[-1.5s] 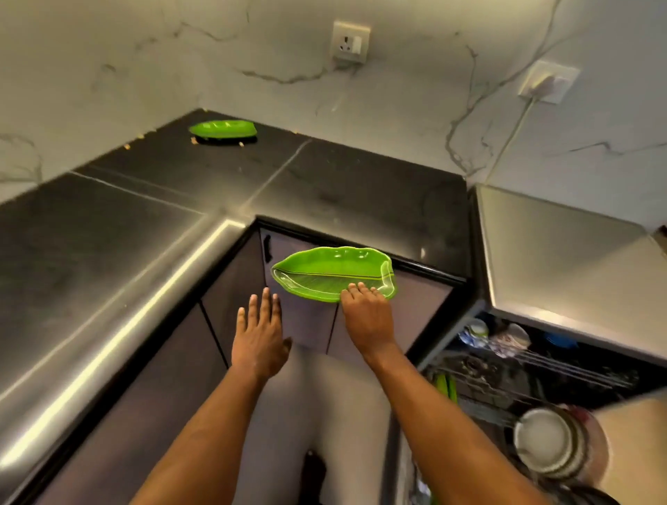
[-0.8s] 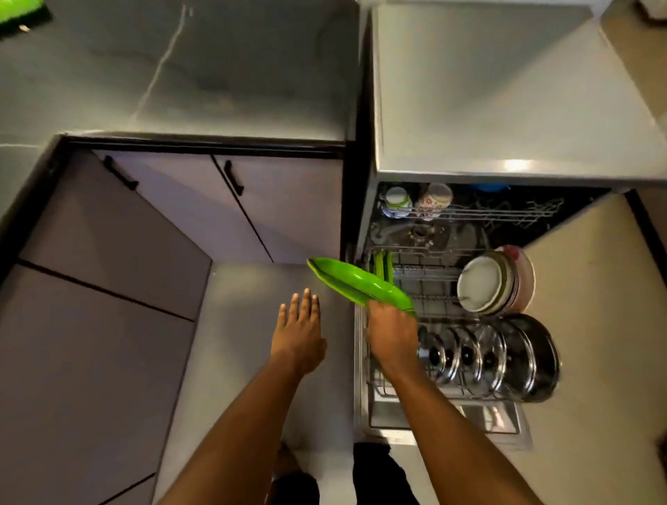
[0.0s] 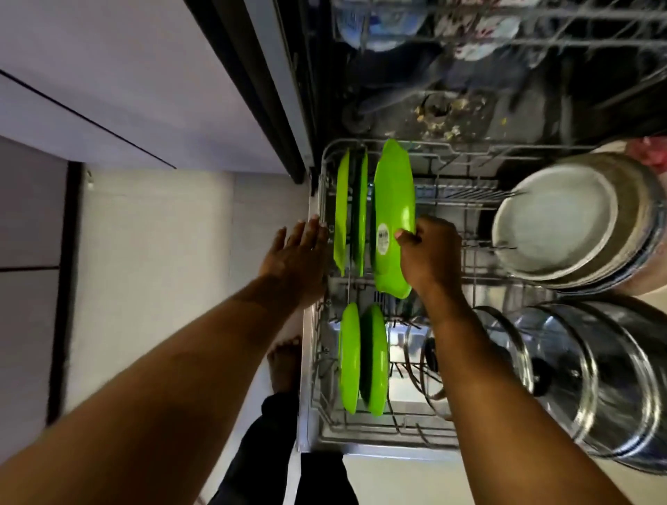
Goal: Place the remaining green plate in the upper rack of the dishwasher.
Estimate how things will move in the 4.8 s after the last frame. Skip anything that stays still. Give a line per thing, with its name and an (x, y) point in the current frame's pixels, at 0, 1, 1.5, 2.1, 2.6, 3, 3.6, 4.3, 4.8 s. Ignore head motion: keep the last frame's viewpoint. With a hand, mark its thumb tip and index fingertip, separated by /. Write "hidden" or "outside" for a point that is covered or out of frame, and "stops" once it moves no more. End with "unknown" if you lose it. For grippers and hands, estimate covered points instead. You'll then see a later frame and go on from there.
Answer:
green leaf-shaped plate: (394, 219) (382, 209) stops
left hand: (324, 267)/(323, 216) (320, 276)/(324, 224) (281, 304)/(275, 242) outside unknown
right hand: (403, 232)/(421, 249) (386, 205)/(383, 232) (324, 282)/(344, 233) unknown

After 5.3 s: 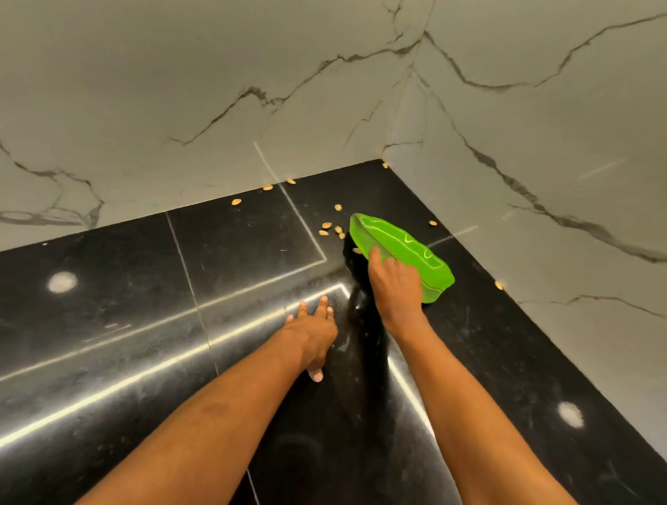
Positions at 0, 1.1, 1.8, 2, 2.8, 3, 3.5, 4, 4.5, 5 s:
green leaf-shaped plate: (402, 256) outside hidden hidden hidden hidden outside outside outside outside
left hand: (311, 374)/(326, 303) outside unknown
right hand: (389, 292)/(380, 278) outside unknown

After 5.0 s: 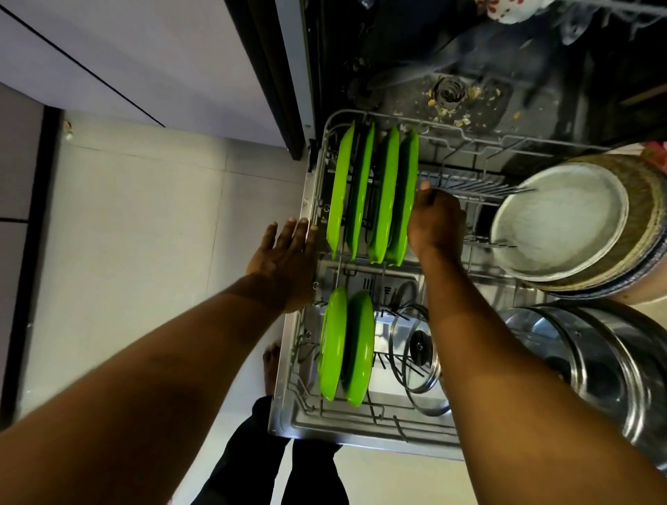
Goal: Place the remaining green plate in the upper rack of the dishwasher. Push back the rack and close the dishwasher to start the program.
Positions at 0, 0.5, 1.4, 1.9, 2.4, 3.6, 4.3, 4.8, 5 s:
green leaf-shaped plate: (404, 197) (417, 216) stops
gray wire dishwasher rack: (469, 276) (469, 276) (469, 276) (455, 301) (470, 236) (493, 167) (499, 116) (499, 134) (499, 143)
left hand: (311, 276)/(314, 221) (317, 354)/(322, 290) (385, 488)/(383, 449) (394, 425)/(373, 391) (410, 337)/(394, 306) (419, 244)/(410, 195) (434, 179)/(426, 119) (422, 186)/(421, 129) (424, 242)/(433, 196)
right hand: (431, 181)/(424, 199) (407, 315)/(426, 288) (484, 500)/(505, 460) (462, 414)/(499, 399) (460, 333)/(519, 315) (470, 256)/(529, 212) (488, 192)/(541, 137) (489, 195)/(538, 141) (463, 235)/(501, 189)

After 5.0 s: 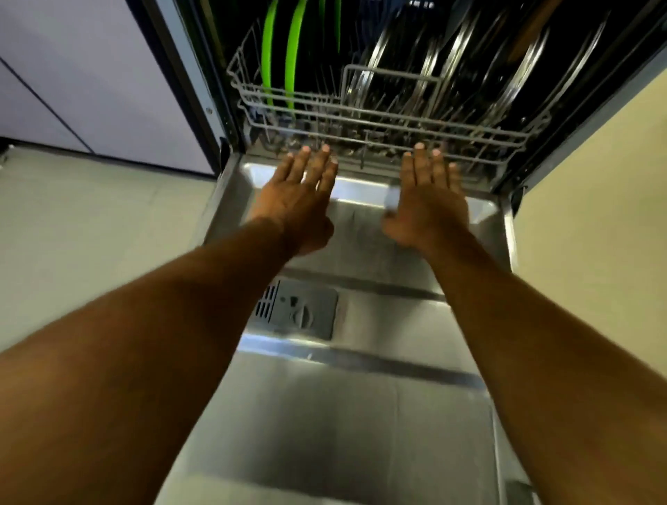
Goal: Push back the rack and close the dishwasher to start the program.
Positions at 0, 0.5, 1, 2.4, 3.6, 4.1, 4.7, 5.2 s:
steel dishwasher door: (360, 333) (360, 333) (360, 333) (350, 348) (384, 95) (426, 43) outside outside
left hand: (331, 217)/(333, 153) (305, 416)/(292, 338) outside outside unknown
right hand: (382, 213)/(411, 147) (375, 421)/(411, 355) outside outside unknown

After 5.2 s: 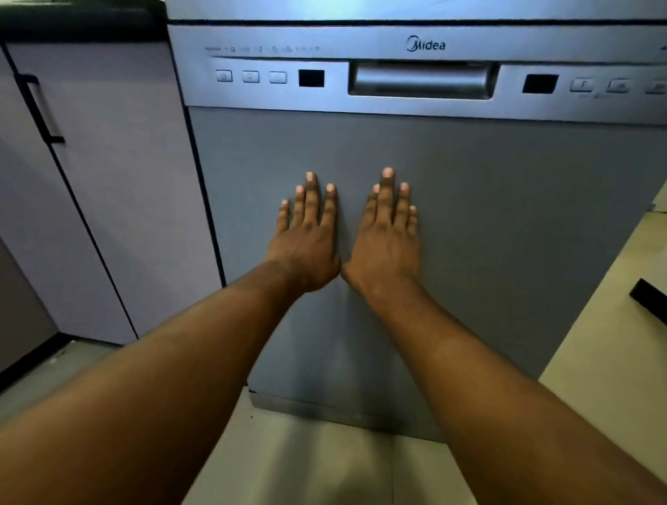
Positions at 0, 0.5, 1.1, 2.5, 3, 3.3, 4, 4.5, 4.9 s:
steel dishwasher door: (406, 234) (397, 219) (405, 229) stops
left hand: (344, 249)/(328, 182) (349, 238)/(325, 188) (277, 196)/(259, 131) (299, 162)/(228, 77) (296, 181)/(229, 111) (295, 186)/(231, 111) (279, 215)/(230, 130) (279, 215)/(231, 132) (277, 209)/(231, 131)
right hand: (334, 254)/(381, 183) (323, 216)/(327, 172) (307, 204)/(312, 132) (302, 214)/(312, 134) (300, 216)/(311, 133) (299, 214)/(311, 133) (293, 215)/(312, 135) (285, 207)/(312, 134) (277, 201)/(307, 135)

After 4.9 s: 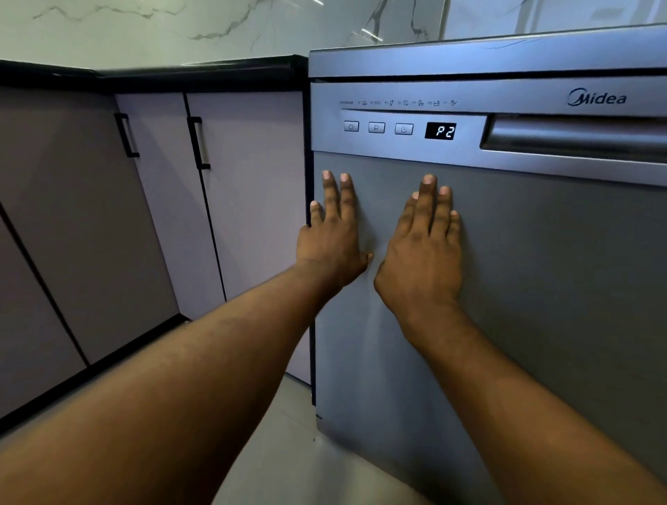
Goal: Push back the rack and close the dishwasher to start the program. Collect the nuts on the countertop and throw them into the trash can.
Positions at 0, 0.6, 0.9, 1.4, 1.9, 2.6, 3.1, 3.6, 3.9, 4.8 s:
left hand: (374, 252)/(343, 175) (259, 115)/(251, 39) outside outside outside outside outside (94, 21)/(88, 14) (126, 50)/(123, 45) (136, 73)/(130, 78)
right hand: (376, 249)/(420, 186) (295, 108)/(329, 33) outside outside outside outside outside (132, 19)/(159, 20) (169, 53)/(195, 55) (199, 82)/(215, 81)

